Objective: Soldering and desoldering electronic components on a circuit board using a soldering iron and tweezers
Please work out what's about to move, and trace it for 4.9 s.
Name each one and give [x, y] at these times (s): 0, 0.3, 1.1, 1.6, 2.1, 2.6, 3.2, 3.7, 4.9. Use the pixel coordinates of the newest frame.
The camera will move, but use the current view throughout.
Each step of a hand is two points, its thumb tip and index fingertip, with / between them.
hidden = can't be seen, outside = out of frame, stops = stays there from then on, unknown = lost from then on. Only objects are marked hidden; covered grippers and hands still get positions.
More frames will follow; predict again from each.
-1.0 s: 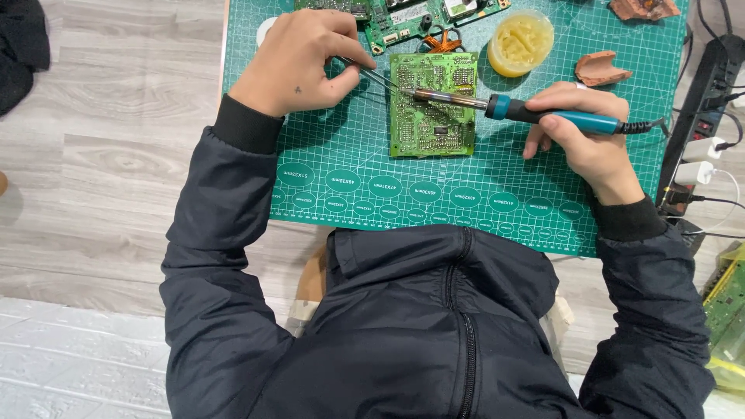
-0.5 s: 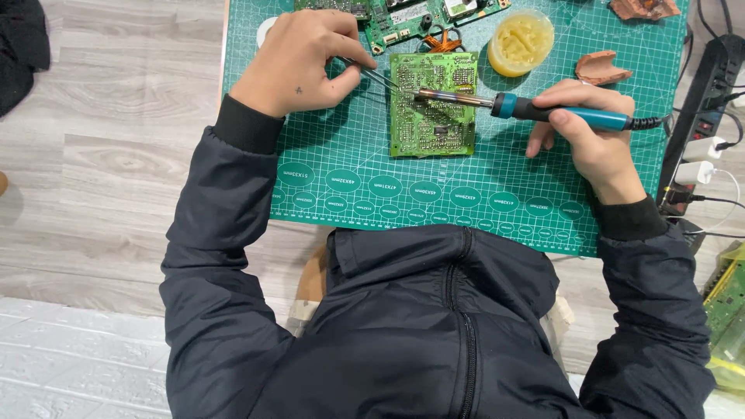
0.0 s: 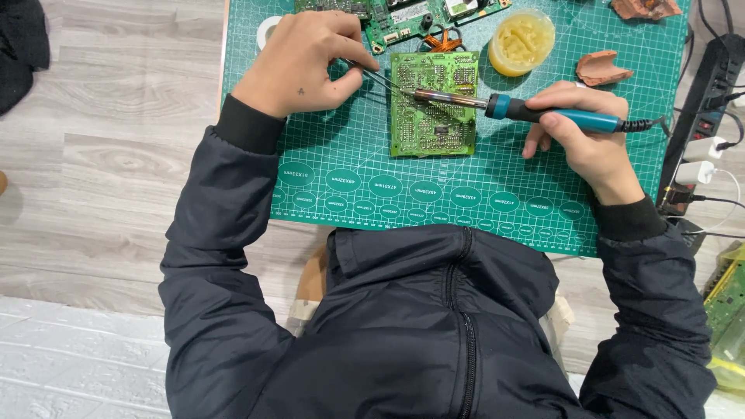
right hand: [541, 120]/[531, 108] [540, 119]/[530, 109] [541, 119]/[529, 109] [539, 121]/[530, 109] [540, 121]/[530, 108] [543, 121]/[534, 107] [561, 107]/[545, 99] [552, 108]/[538, 99] [549, 109]/[537, 102]

